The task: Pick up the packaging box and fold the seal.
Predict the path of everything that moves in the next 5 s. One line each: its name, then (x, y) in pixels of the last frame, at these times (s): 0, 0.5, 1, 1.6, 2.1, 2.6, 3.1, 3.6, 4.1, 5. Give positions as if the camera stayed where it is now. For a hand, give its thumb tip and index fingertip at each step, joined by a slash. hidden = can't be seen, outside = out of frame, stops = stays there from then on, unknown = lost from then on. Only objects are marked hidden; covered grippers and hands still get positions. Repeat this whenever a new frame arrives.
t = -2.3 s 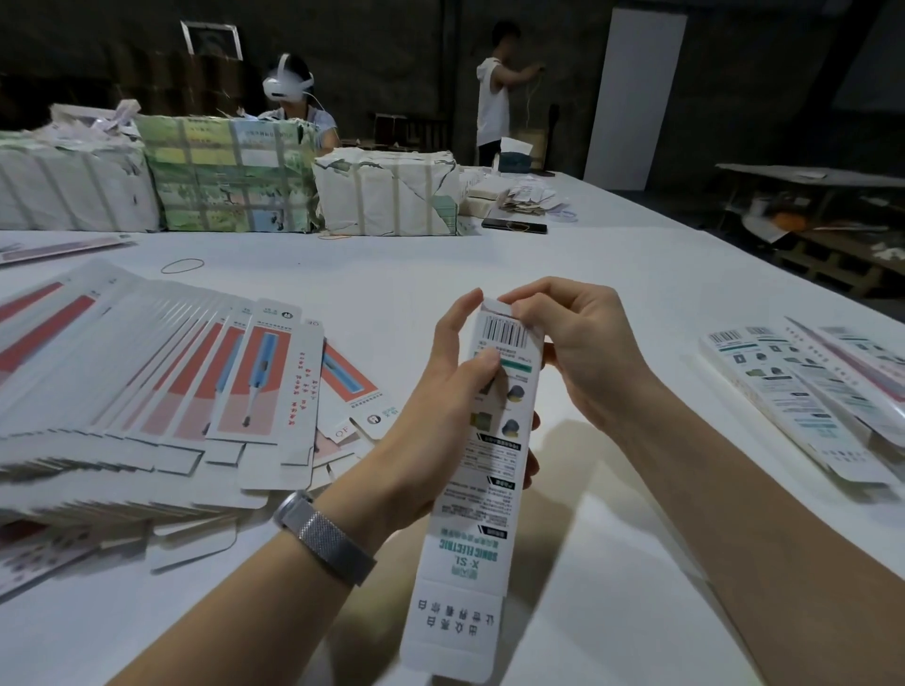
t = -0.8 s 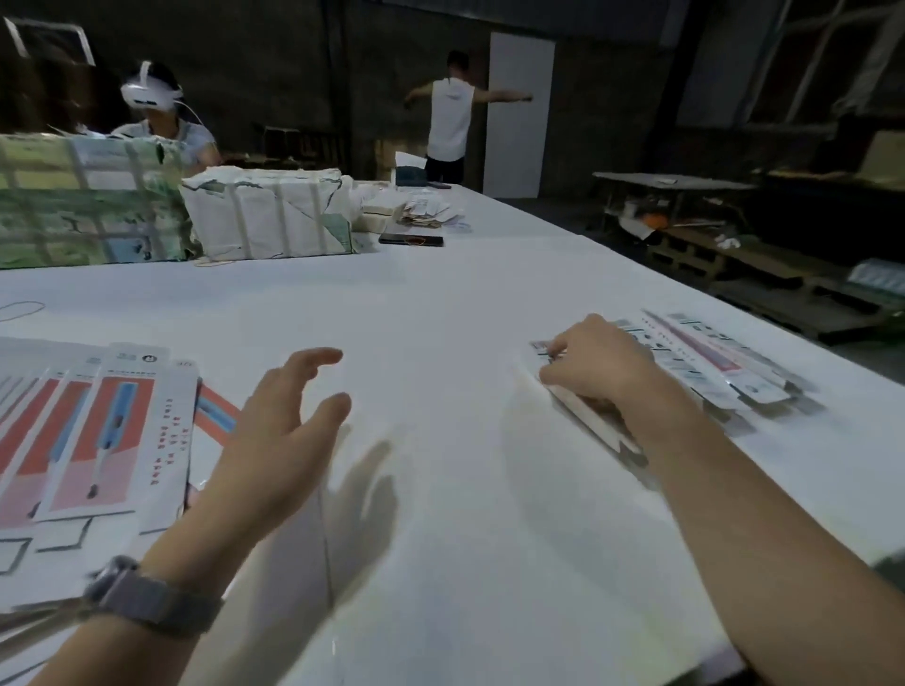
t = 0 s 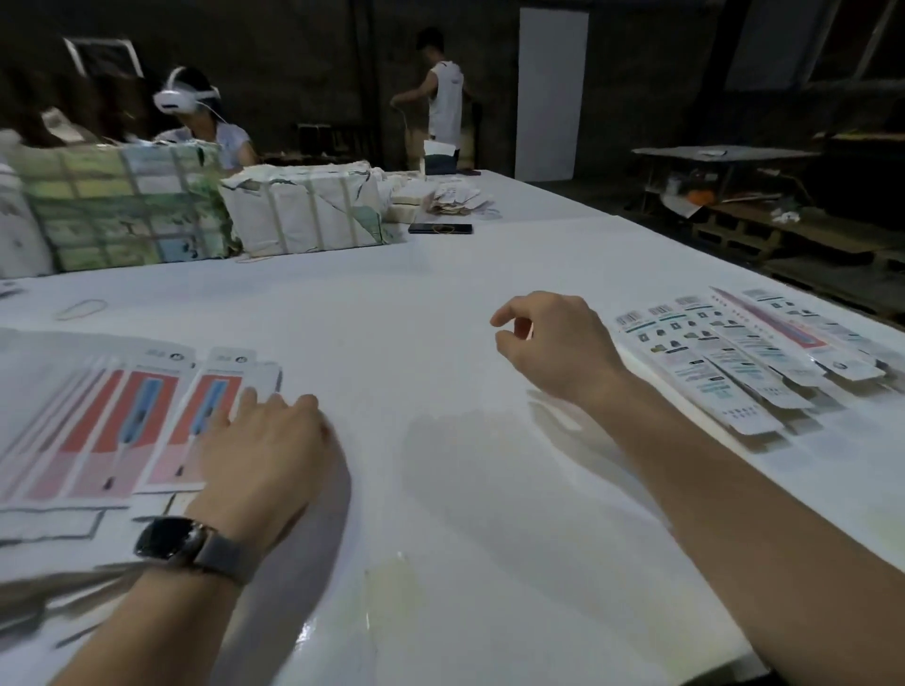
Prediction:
white and red toothbrush box: (209, 424) (230, 431) (254, 406) (366, 380) (334, 440) (359, 473) (354, 465) (358, 474) (359, 504) (362, 511)
left hand: (320, 411)/(309, 426) (314, 426)/(319, 387) (320, 409)/(337, 321) (364, 366)/(325, 294) (332, 320)/(391, 324) (383, 354)/(413, 321) (353, 330)/(345, 291) (366, 336)/(365, 309) (390, 346)/(365, 291) (397, 356)/(392, 302)
right hand: (502, 328)/(489, 320) (374, 378)/(360, 380) (394, 374)/(373, 371) (416, 295)/(416, 255) (384, 344)/(377, 297) (397, 315)/(437, 345) (393, 312)/(381, 294) (398, 325)/(386, 320) (404, 319)/(411, 332) (427, 318)/(414, 339)

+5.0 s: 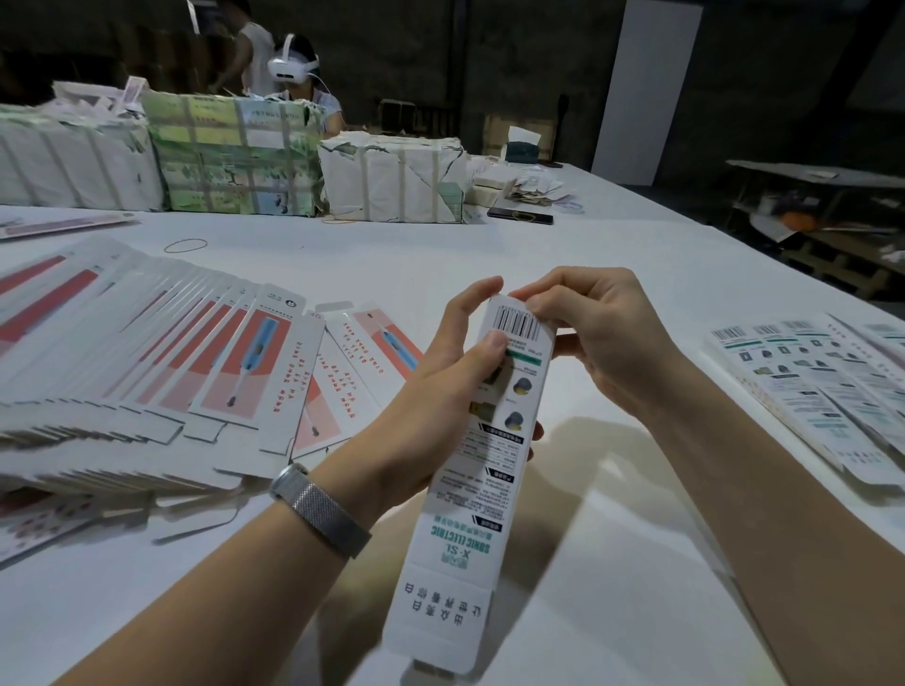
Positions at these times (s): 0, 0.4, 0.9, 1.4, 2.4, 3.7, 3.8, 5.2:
white and red toothbrush box: (475, 478) (459, 476) (497, 418) (675, 384) (777, 405) stops
white and red toothbrush box: (392, 351) (392, 351) (392, 351) (392, 351) (409, 374) (467, 381) (486, 376) (512, 456)
left hand: (500, 330)/(503, 274) (480, 317)/(490, 288) (453, 284)/(451, 228) (484, 303)/(473, 254) (436, 384)/(438, 339) (473, 291)/(510, 291) (494, 298)/(498, 262) (502, 316)/(463, 265)
right hand: (530, 297)/(513, 316) (522, 287)/(490, 305) (499, 279)/(473, 254) (596, 331)/(599, 299) (524, 331)/(520, 334) (509, 270)/(520, 211) (503, 271)/(523, 206) (511, 306)/(491, 283)

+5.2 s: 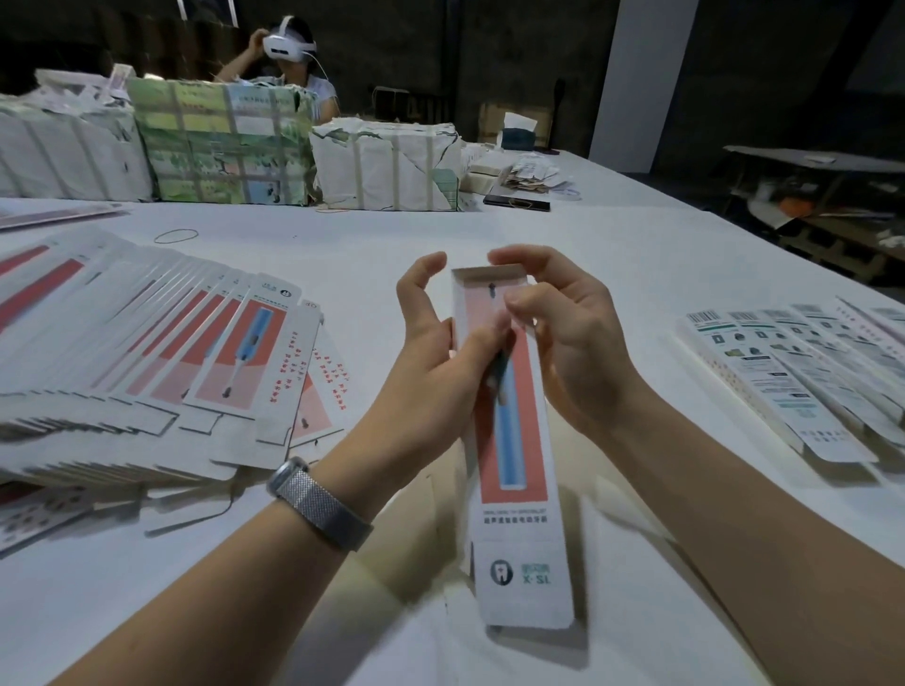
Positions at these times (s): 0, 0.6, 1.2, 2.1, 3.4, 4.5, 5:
white and red toothbrush box: (509, 438) (505, 453) (487, 458) (617, 376) (721, 388) (753, 379) (753, 379)
white and red toothbrush box: (247, 356) (247, 356) (247, 356) (247, 356) (260, 367) (451, 392) (458, 421)
left hand: (498, 299)/(458, 248) (516, 320)/(492, 249) (498, 306)/(486, 266) (515, 315)/(504, 241) (322, 363)/(336, 324) (448, 341)/(475, 268) (458, 285)/(520, 336)
right hand: (507, 289)/(487, 266) (509, 277)/(497, 283) (531, 248)/(489, 272) (541, 300)/(556, 243) (676, 343)/(644, 319) (477, 263)/(476, 232) (493, 287)/(495, 281)

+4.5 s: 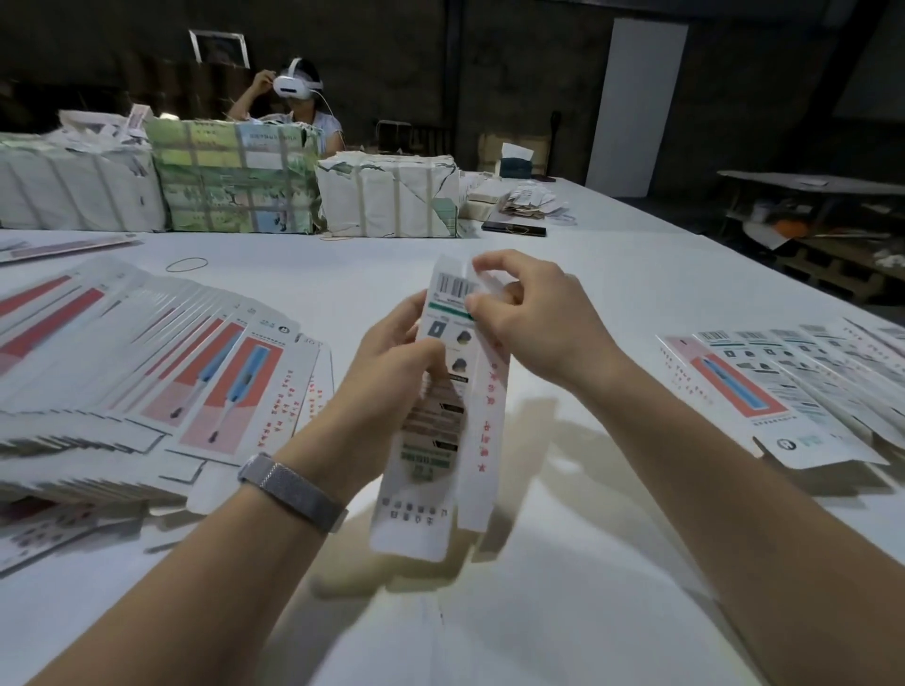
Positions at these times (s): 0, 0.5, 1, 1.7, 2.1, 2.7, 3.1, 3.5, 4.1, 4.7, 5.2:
white and red toothbrush box: (445, 410) (453, 431) (469, 433) (466, 451) (476, 444) (462, 440) (467, 440) (472, 463) (477, 464) (452, 463) (448, 468)
left hand: (444, 362)/(469, 294) (453, 309)/(510, 357) (506, 365)/(501, 318) (462, 340)/(471, 290) (467, 340)/(473, 271) (449, 326)/(459, 275) (461, 325)/(458, 256) (481, 345)/(494, 283) (499, 335)/(496, 267) (473, 324)/(483, 277) (472, 327)/(497, 299)
right hand: (471, 288)/(471, 259) (487, 311)/(489, 305) (501, 295)/(534, 323) (502, 290)/(522, 286) (505, 277)/(517, 259) (501, 293)/(479, 295) (509, 297)/(510, 260) (514, 296)/(523, 312) (521, 291)/(513, 308) (521, 282)/(488, 302) (518, 290)/(512, 323)

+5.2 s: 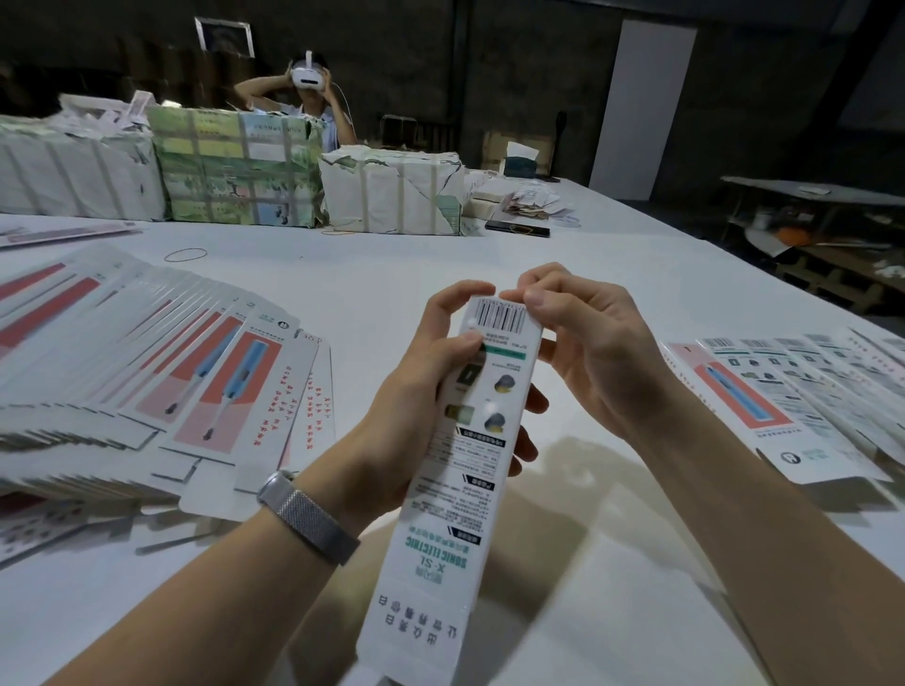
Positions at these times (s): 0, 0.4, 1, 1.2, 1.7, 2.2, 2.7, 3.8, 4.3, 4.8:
white and red toothbrush box: (457, 488) (488, 417) (821, 372) (794, 390) stops
white and red toothbrush box: (235, 393) (235, 393) (235, 393) (235, 393) (242, 395) (298, 382) (470, 422) (460, 453) (472, 464) (474, 474)
left hand: (476, 330)/(503, 301) (455, 291)/(450, 234) (441, 315)/(472, 295) (445, 350)/(469, 353) (315, 385)/(322, 357) (331, 373)/(316, 251) (499, 328)/(507, 316) (447, 298)/(520, 334) (462, 307)/(535, 356) (472, 313)/(541, 364)
right hand: (524, 293)/(517, 327) (482, 327)/(470, 269) (728, 362)/(735, 331) (739, 314)/(757, 331) (453, 366)/(454, 387) (468, 373)/(465, 394) (501, 308)/(478, 290) (482, 324)/(485, 309) (512, 309)/(516, 300) (513, 332)/(509, 332)

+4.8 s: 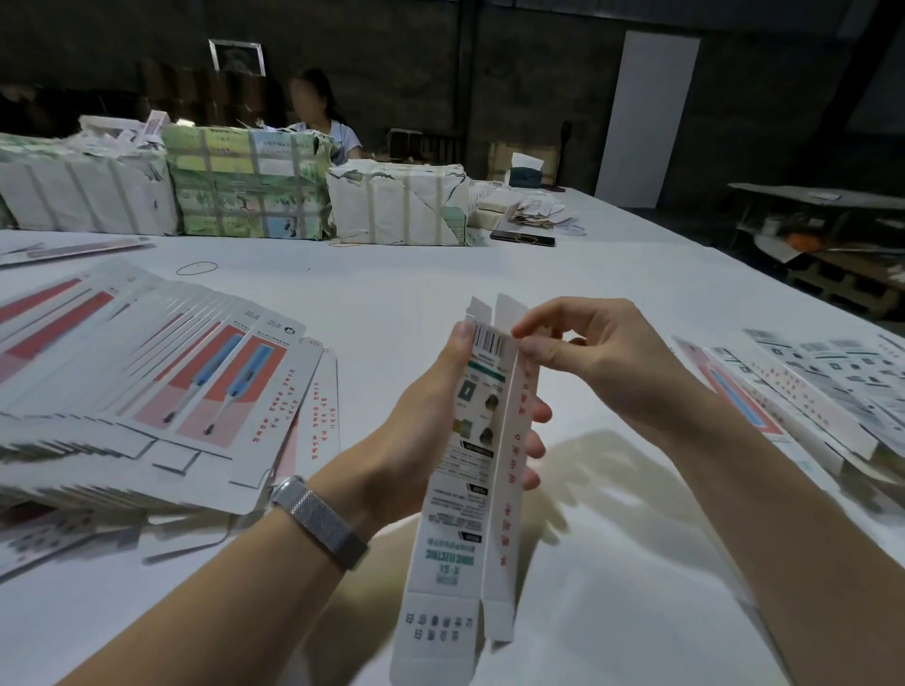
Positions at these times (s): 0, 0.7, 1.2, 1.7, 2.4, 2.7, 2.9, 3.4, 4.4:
white and red toothbrush box: (474, 484) (503, 502) (485, 496) (487, 465) (476, 476) (482, 483) (487, 494) (503, 507) (491, 500)
left hand: (474, 323)/(544, 373) (515, 342)/(578, 403) (498, 338)/(552, 404) (464, 317)/(469, 282) (474, 316)/(489, 301) (477, 320)/(471, 277) (489, 325)/(504, 288) (504, 333)/(516, 291) (489, 329)/(503, 300)
right hand: (515, 341)/(511, 341) (552, 354)/(551, 380) (532, 334)/(542, 369) (520, 318)/(514, 289) (520, 323)/(498, 324) (523, 330)/(523, 276) (532, 312)/(514, 329) (525, 321)/(510, 325) (546, 289)/(493, 305)

